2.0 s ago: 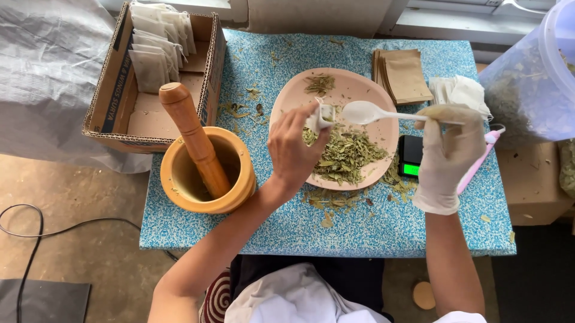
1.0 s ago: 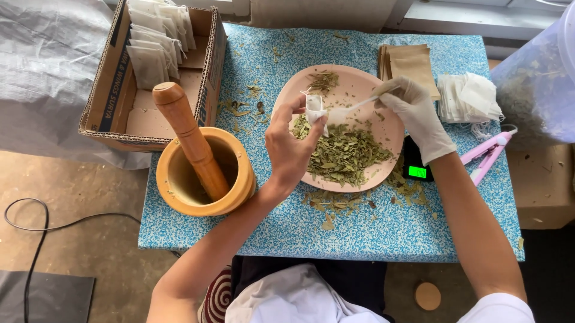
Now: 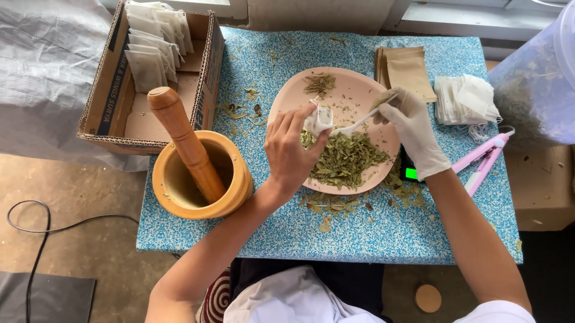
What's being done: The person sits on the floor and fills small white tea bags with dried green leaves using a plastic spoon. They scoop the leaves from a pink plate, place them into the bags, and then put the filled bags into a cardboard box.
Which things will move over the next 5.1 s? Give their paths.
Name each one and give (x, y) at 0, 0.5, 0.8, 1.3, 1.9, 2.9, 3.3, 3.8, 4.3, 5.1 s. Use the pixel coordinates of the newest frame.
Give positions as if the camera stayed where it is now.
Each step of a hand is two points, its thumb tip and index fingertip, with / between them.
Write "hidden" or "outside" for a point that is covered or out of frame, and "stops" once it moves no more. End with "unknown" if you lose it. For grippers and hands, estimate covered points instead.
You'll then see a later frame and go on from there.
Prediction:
white plastic spoon: (361, 121) (364, 103) (361, 116) (366, 117) (373, 107) (380, 106) (359, 132) (384, 105) (344, 136) (355, 120)
small white tea bag: (320, 120) (319, 122) (319, 122) (319, 122) (320, 123) (325, 129) (328, 130) (323, 126) (306, 111) (307, 110)
left hand: (329, 130)/(315, 108) (324, 131)/(317, 108) (324, 132)/(316, 109) (326, 133)/(316, 111) (328, 132)/(317, 111) (332, 139)/(325, 115) (333, 141)/(327, 116) (333, 134)/(320, 111) (318, 119)/(299, 98) (317, 119)/(300, 96)
right hand: (380, 107)/(374, 103) (394, 96)/(392, 92) (380, 105)/(374, 100) (386, 103)/(379, 100) (398, 95)/(394, 91) (412, 95)/(408, 94) (382, 136)/(393, 120) (442, 100)/(432, 100) (370, 114)/(359, 114) (385, 100)/(374, 102)

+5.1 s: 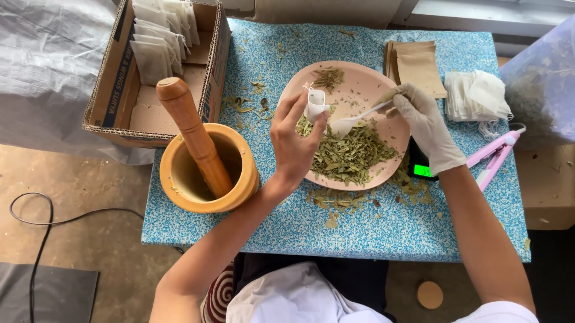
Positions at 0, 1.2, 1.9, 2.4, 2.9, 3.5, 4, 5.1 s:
white plastic spoon: (364, 115) (371, 113) (363, 116) (369, 127) (377, 105) (364, 118) (377, 110) (370, 123)
small white tea bag: (316, 104) (318, 109) (318, 108) (317, 108) (317, 109) (318, 109) (320, 109) (327, 121)
left hand: (326, 114)/(309, 90) (327, 118)/(312, 96) (327, 117)/(313, 96) (326, 116)/(311, 95) (326, 116)/(312, 96) (327, 117)/(313, 97) (328, 118)/(315, 98) (335, 131)/(325, 108)
right hand: (395, 95)/(383, 97) (406, 89)/(395, 94) (391, 98)/(382, 98) (396, 102)/(383, 106) (413, 88)/(401, 90) (387, 99)/(379, 101) (412, 85)/(400, 90) (399, 134)/(387, 136)

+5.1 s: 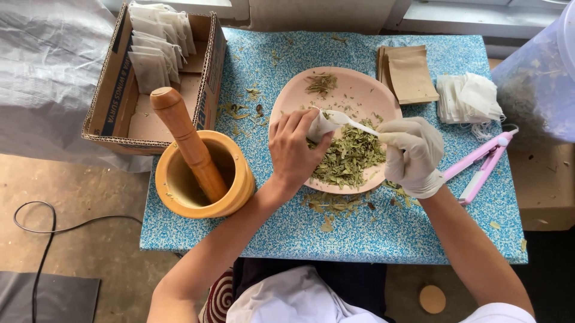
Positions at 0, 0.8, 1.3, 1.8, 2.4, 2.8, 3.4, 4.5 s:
white plastic spoon: (361, 127) (353, 134) (357, 116) (349, 126) (350, 114) (371, 113) (359, 118) (367, 108)
small white tea bag: (321, 126) (313, 115) (314, 115) (314, 116) (312, 115) (312, 115) (313, 114) (316, 125)
left hand: (329, 135)/(318, 113) (322, 122)/(309, 106) (322, 122)/(310, 105) (322, 123)/(310, 106) (321, 121)/(307, 105) (322, 121)/(308, 104) (322, 121)/(309, 105) (328, 130)/(316, 112)
right hand: (390, 137)/(379, 139) (381, 109)/(369, 113) (383, 101)/(377, 99) (371, 107)/(363, 110) (376, 103)/(366, 103) (405, 92)/(393, 96) (386, 100)/(376, 103) (403, 120)/(389, 118)

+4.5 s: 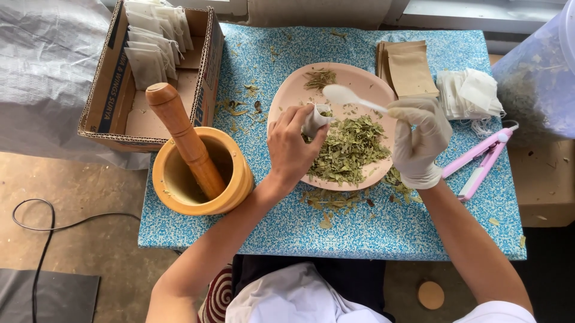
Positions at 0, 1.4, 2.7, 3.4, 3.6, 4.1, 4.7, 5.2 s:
white plastic spoon: (365, 103) hidden (333, 125) stops
small white tea bag: (314, 121) (340, 132) (350, 127) (347, 122) (347, 123) (346, 129) (349, 120) (353, 135)
left hand: (326, 126)/(314, 108) (340, 130)/(339, 127) (344, 142)/(340, 125) (339, 136)/(338, 124) (341, 139)/(338, 126) (345, 142)/(342, 132) (347, 142)/(342, 132) (352, 150)/(347, 138)
right hand: (401, 115)/(387, 113) (343, 130)/(348, 120) (356, 120)/(364, 117) (351, 125)/(356, 117) (353, 124)/(355, 119) (347, 128)/(353, 122) (357, 126)/(359, 121) (345, 130)/(353, 123)

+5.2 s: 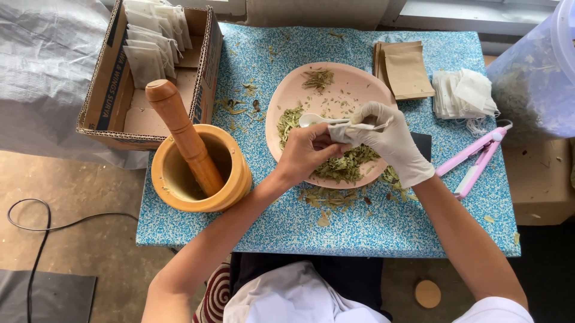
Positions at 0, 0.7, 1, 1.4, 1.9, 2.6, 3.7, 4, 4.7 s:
small white tea bag: (350, 134) (395, 136) (438, 137) (428, 137) (426, 139) (426, 139) (429, 129) (397, 107) (361, 42)
left hand: (350, 148)/(345, 136) (384, 134)/(378, 133) (419, 130)/(420, 120) (417, 124)/(418, 118) (412, 118)/(418, 114) (411, 121)/(417, 118) (419, 121)/(424, 128) (397, 118)/(392, 118) (356, 78)/(327, 64)
right hand: (343, 129)/(350, 122) (403, 129)/(411, 113) (443, 133)/(463, 116) (447, 138)/(459, 129) (465, 141)/(470, 130) (460, 142)/(458, 142) (422, 132)/(425, 127) (402, 111)/(405, 112) (359, 61)/(370, 60)

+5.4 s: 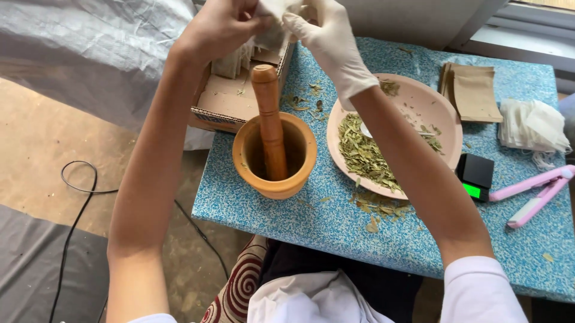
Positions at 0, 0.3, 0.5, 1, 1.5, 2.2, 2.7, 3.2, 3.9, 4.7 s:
small white tea bag: (272, 20) (239, 39) (231, 52) (225, 63) (231, 60) (244, 57) (247, 59) (247, 55) stops
open cardboard box: (241, 76) (241, 76) (241, 76) (227, 70) (247, 65) (260, 61) stops
left hand: (270, 20)/(260, 31) (229, 44)/(230, 52) (218, 53)/(212, 29) (214, 52)/(212, 46) (205, 62)/(201, 52) (241, 73)/(241, 75) (243, 94)/(244, 96) (248, 84)/(247, 84) (249, 88)/(246, 80) (252, 88)/(243, 77)
right hand: (281, 14)/(285, 15) (252, 39)/(250, 32) (244, 45)/(240, 42) (235, 56)/(229, 58) (243, 51)/(238, 52) (258, 53)/(247, 47) (259, 51)/(262, 40) (265, 63)/(270, 64) (271, 68)/(271, 72) (271, 71)/(272, 69)

